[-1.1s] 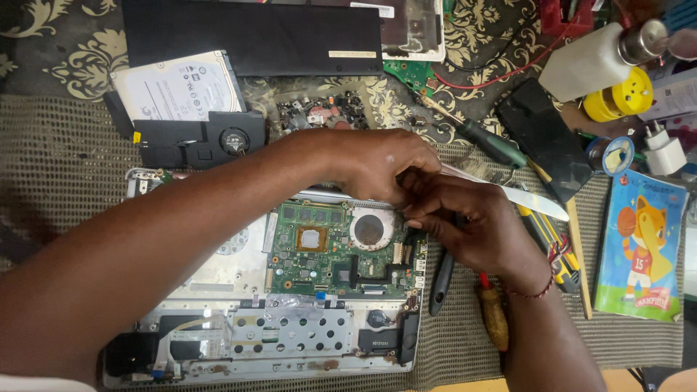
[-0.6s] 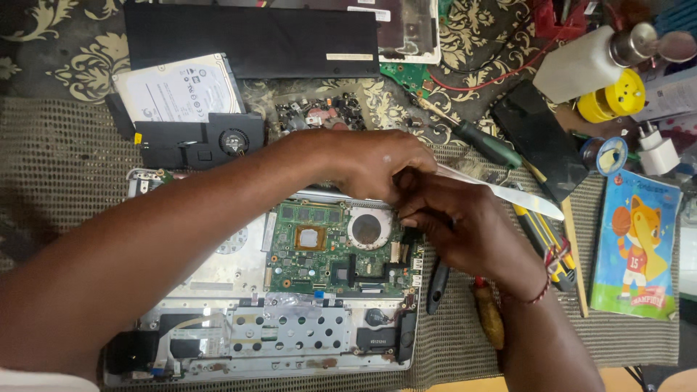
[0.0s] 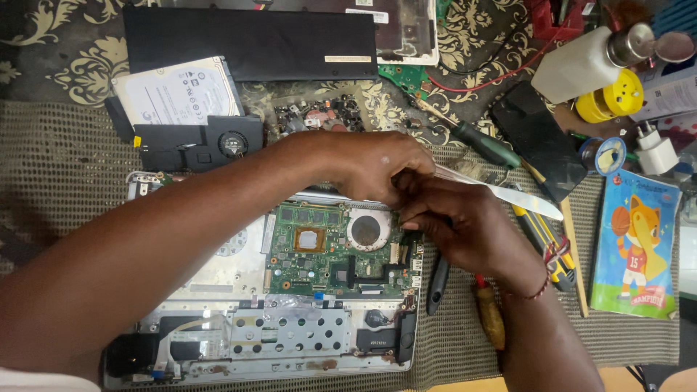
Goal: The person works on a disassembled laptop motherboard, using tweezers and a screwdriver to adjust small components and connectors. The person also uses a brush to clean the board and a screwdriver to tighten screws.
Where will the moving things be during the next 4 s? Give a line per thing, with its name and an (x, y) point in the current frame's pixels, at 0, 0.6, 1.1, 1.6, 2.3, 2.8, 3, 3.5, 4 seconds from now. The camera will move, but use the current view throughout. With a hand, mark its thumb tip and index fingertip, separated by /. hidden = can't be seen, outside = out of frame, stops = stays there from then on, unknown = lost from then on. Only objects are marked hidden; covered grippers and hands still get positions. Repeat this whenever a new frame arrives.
left hand: (398, 203)/(417, 199) (392, 205)/(424, 201) (396, 203)/(433, 200) stops

